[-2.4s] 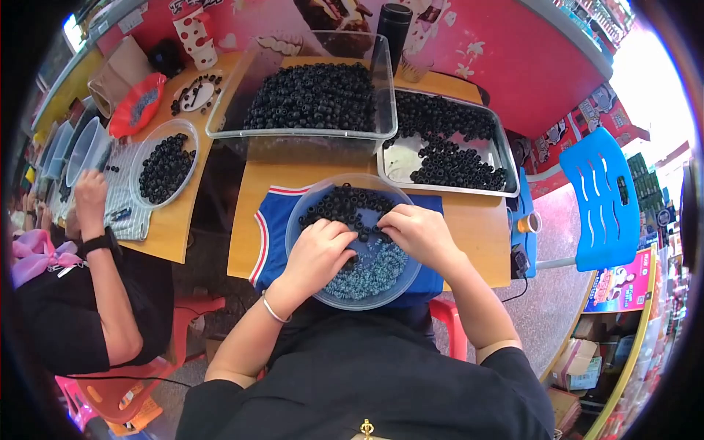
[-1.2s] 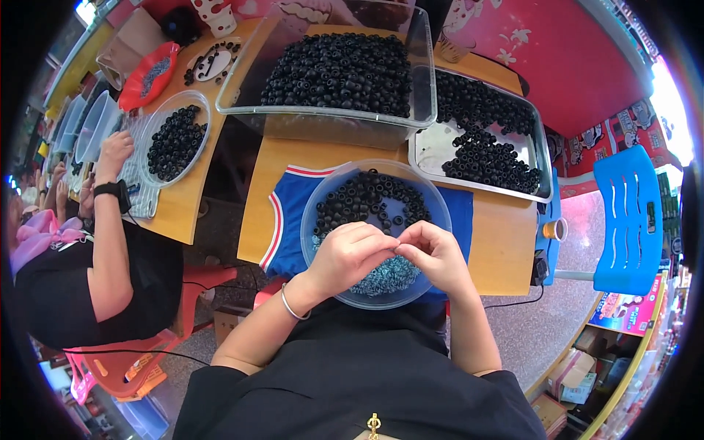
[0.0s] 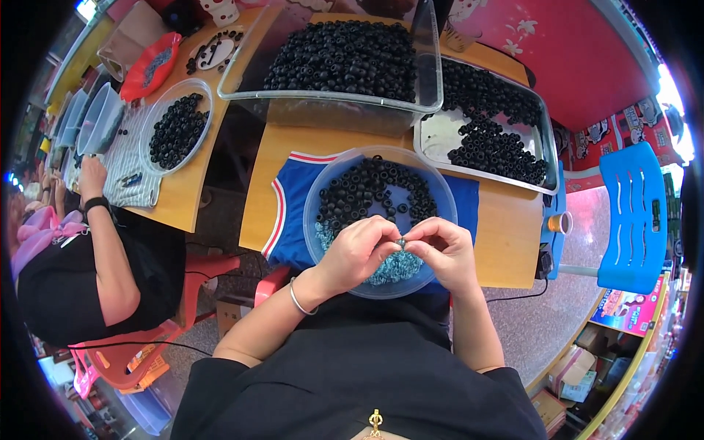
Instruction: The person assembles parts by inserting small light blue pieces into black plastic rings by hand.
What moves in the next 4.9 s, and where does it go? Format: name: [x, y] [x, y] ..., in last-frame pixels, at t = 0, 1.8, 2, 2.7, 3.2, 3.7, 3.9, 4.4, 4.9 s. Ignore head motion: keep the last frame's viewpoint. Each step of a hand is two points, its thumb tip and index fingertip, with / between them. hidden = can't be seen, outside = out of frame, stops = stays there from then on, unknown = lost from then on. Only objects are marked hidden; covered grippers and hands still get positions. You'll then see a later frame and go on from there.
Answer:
small light blue piece: [401, 242] [397, 233] [394, 231] [387, 228] [425, 218] [415, 223] [415, 221] [389, 239] [383, 228]
black plastic ring: hidden hidden hidden hidden hidden hidden [390, 220] [386, 236] [383, 228]
left hand: [399, 246]/[395, 236] [391, 227]/[393, 231] [388, 229]/[390, 232] [382, 217]/[378, 220] [391, 249]/[378, 246] [376, 222]/[378, 212] [390, 226]/[397, 212] [382, 235]/[384, 223] [375, 225]/[390, 215]
right hand: [409, 242]/[410, 236] [408, 235]/[414, 229] [402, 237]/[408, 231] [398, 236]/[404, 232] [431, 221]/[433, 214] [421, 225]/[424, 216] [418, 226]/[420, 216] [392, 243]/[402, 234] [403, 192]/[400, 186]

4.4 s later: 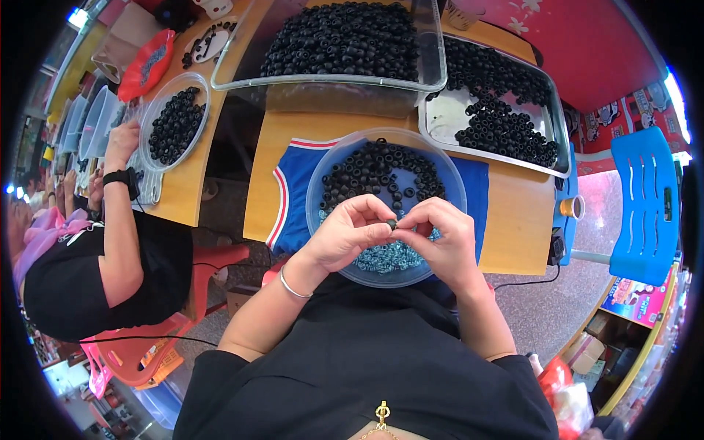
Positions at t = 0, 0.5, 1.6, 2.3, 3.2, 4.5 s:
black plastic ring: [392, 223] [388, 215] [386, 216] [389, 219] [392, 208] [397, 198]
left hand: [387, 222]/[389, 209] [379, 211]/[395, 200] [380, 219]/[388, 199] [380, 215]/[392, 202] [386, 196]/[385, 174] [401, 199]/[412, 184]
right hand: [398, 230]/[408, 221] [409, 176]/[406, 170] [396, 223]/[403, 209] [390, 230]/[404, 215] [393, 233]/[390, 200] [409, 203]/[408, 186]

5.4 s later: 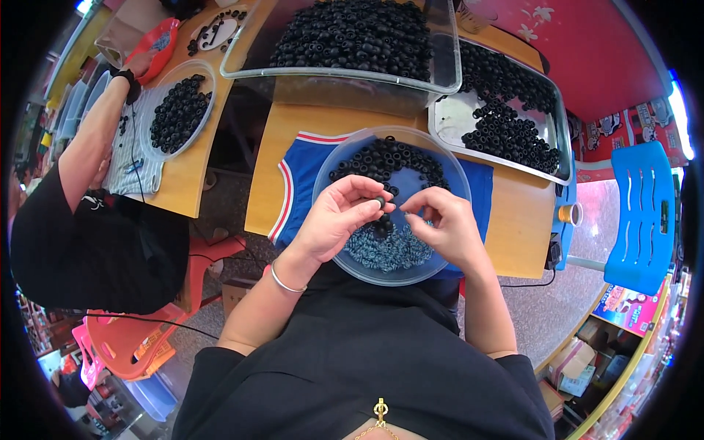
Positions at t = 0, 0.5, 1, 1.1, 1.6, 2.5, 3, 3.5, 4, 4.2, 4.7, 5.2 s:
black plastic ring: [381, 202] [397, 212] [387, 201] [390, 201] [389, 204] [391, 205] [393, 214] [395, 219] [394, 230] [396, 219] hidden hidden
small black plastic cap: hidden hidden hidden hidden hidden [408, 207] [400, 218] hidden hidden hidden hidden hidden
left hand: [378, 200]/[384, 190] [395, 213]/[398, 194] [388, 203]/[392, 191] [387, 202]/[391, 191] [384, 199]/[394, 192] [382, 201]/[391, 190] [384, 210]/[388, 198] [390, 209]/[394, 199] [394, 223]/[395, 196] [398, 209]/[396, 187] [409, 159]/[412, 148] [401, 210]/[403, 196]
right hand: [414, 217]/[412, 207] [411, 214]/[416, 204] [441, 190]/[442, 183] [439, 192]/[440, 187] [427, 190]/[427, 179] [411, 215]/[413, 198] [402, 223]/[407, 212] [401, 230]/[404, 209] [395, 237]/[399, 222] [399, 230]/[401, 203] [428, 192]/[427, 182] [419, 210]/[419, 199]

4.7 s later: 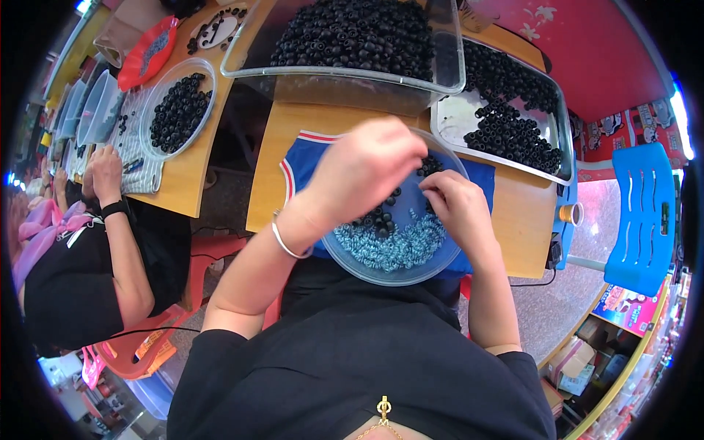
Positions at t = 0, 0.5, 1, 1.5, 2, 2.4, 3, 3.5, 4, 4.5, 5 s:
small light blue piece: hidden hidden [414, 211] [412, 212] [419, 206] [419, 211] [429, 203] [409, 203] [412, 205] [412, 209] [438, 193]
left hand: [412, 160]/[416, 148] [404, 209]/[406, 196] [411, 215]/[412, 204] [412, 214]/[407, 207] [407, 211]/[397, 212] [412, 216]/[412, 204] [413, 209]/[409, 229] [405, 200]/[407, 204] [408, 202]/[407, 218] [412, 209]/[409, 202] [404, 200]/[399, 208]
right hand: [430, 192]/[430, 182] [421, 210]/[422, 199] [421, 212]/[421, 205] [420, 214]/[423, 205] [428, 208]/[428, 198] [426, 210]/[428, 205] [432, 208]/[437, 201] [423, 214]/[423, 195] [415, 210]/[419, 196] [416, 211]/[421, 202] [440, 197]/[443, 186]

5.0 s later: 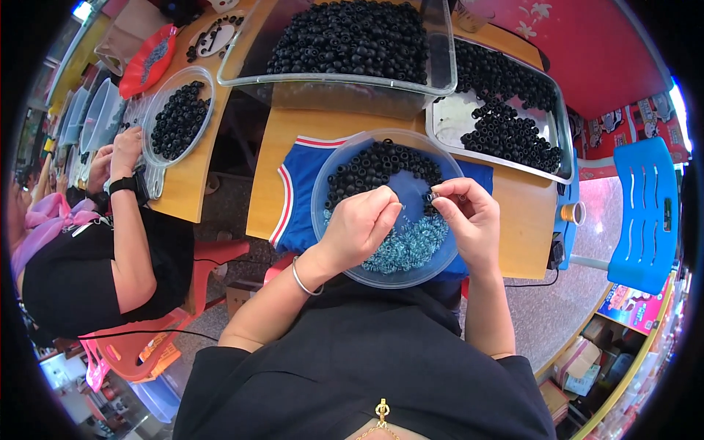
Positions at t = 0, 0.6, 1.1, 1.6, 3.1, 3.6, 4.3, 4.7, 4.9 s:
small light blue piece: [432, 196] [439, 194] [436, 196] [402, 205] [388, 203] hidden hidden hidden hidden
black plastic ring: hidden hidden hidden [396, 205] [388, 203] [393, 205] [392, 213] [400, 216] [419, 164]
small black plastic cap: hidden hidden hidden hidden [412, 189] [400, 210] hidden hidden hidden
left hand: [399, 204]/[394, 212] [394, 200]/[396, 182] [393, 197]/[396, 183] [390, 200]/[406, 190] [377, 198]/[394, 185] [383, 199]/[392, 190] [384, 201]/[391, 193] [393, 206]/[397, 180] [412, 156]/[407, 143]
right hand: [435, 199]/[438, 189] [444, 197]/[448, 188] [439, 200]/[444, 194] [411, 207]/[415, 198] [418, 193]/[417, 180] [401, 218]/[408, 207] [394, 227]/[397, 202] [395, 225]/[399, 206] [422, 200]/[425, 172]

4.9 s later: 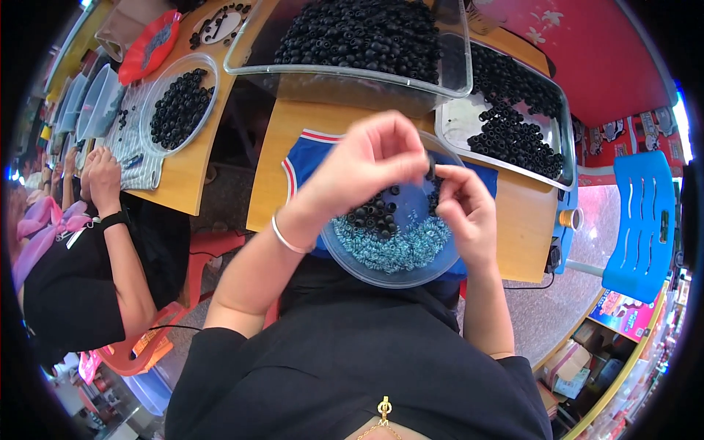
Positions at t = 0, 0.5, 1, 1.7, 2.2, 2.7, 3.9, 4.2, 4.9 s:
black plastic ring: hidden hidden [412, 189] [406, 204] [394, 196] [392, 199] [398, 205] [397, 206] [399, 213]
left hand: [423, 157]/[418, 144] [397, 191]/[407, 185] [410, 198]/[419, 185] [398, 201]/[407, 188] [389, 196]/[399, 181] [387, 194]/[396, 184] [389, 200]/[396, 189] [390, 202]/[396, 191] [391, 204]/[395, 179]
right hand: [429, 201]/[433, 173] [457, 189]/[443, 181] [454, 192]/[440, 190] [414, 212]/[423, 205] [428, 191]/[434, 178] [426, 181]/[426, 174] [406, 214]/[413, 203] [405, 216]/[413, 206] [398, 228]/[397, 197]

